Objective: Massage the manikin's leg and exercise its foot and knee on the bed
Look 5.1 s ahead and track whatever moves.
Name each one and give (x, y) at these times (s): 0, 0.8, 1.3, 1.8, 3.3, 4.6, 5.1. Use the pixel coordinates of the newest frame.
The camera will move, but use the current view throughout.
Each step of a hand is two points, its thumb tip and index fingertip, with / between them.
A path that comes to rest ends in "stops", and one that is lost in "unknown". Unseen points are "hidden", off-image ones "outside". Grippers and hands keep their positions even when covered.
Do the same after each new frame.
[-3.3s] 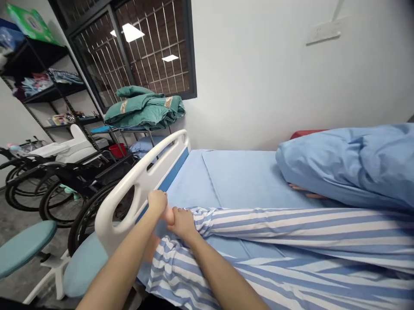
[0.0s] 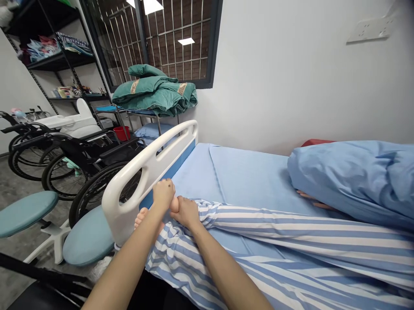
manikin's left foot: (142, 219) (142, 219) (142, 219) (142, 219) (142, 219) (152, 228) (153, 230)
left hand: (169, 184)/(168, 185) (171, 185)/(169, 185) (171, 185)/(169, 185) (170, 186)/(169, 185) (168, 187)/(165, 186) (146, 209)/(148, 202) unknown
right hand: (172, 213)/(178, 204) (172, 213)/(178, 204) (172, 212)/(178, 204) (173, 212)/(178, 204) (172, 213)/(178, 204) (168, 218)/(169, 206) (155, 257)/(159, 230)

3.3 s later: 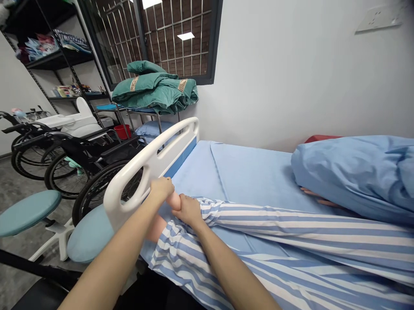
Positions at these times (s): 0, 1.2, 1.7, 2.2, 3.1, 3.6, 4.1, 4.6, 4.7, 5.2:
left hand: (171, 185)/(168, 184) (149, 207)/(151, 200) unknown
right hand: (175, 211)/(181, 202) (172, 216)/(172, 204) (159, 254)/(162, 228) (159, 252)/(164, 232) (158, 256)/(162, 232) (157, 260)/(162, 234) (157, 261)/(161, 236) (157, 259)/(161, 236) (157, 260)/(161, 236) (157, 258)/(162, 233)

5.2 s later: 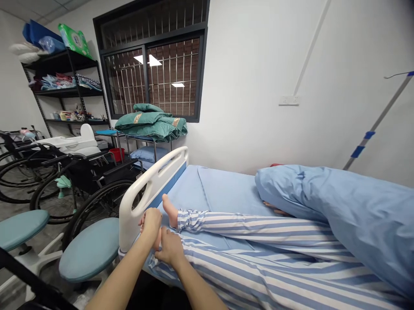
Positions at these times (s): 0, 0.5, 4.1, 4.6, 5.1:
manikin's left foot: (156, 236) (155, 237) (156, 224) stops
left hand: (154, 224)/(150, 225) (158, 218)/(156, 221) (174, 208)/(171, 211) (173, 210)/(168, 215) unknown
right hand: (158, 254)/(162, 234) (158, 254)/(162, 235) (172, 218)/(171, 201) stops

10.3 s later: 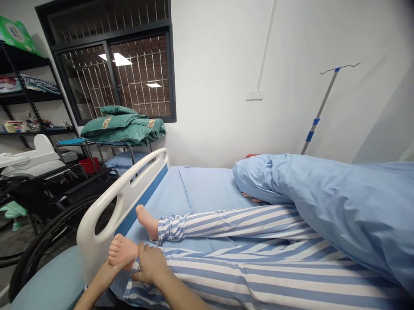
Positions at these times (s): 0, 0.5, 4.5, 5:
left hand: (118, 240)/(120, 245) (128, 252)/(125, 248) (131, 256)/(128, 248) unknown

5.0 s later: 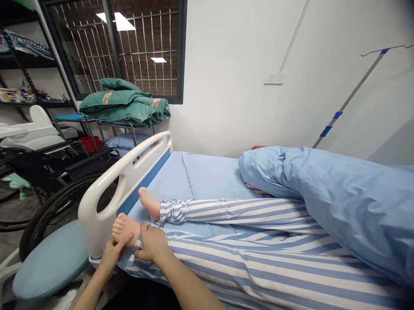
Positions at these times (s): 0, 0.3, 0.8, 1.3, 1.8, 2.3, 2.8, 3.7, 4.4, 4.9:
right hand: (135, 256)/(142, 231) (135, 250)/(143, 230) (129, 259)/(140, 232) (143, 247)/(146, 227) (167, 244)/(168, 235) (170, 234)/(169, 235) (162, 211)/(160, 205) (166, 184)/(170, 192) (172, 192)/(175, 199) (178, 186)/(178, 194)

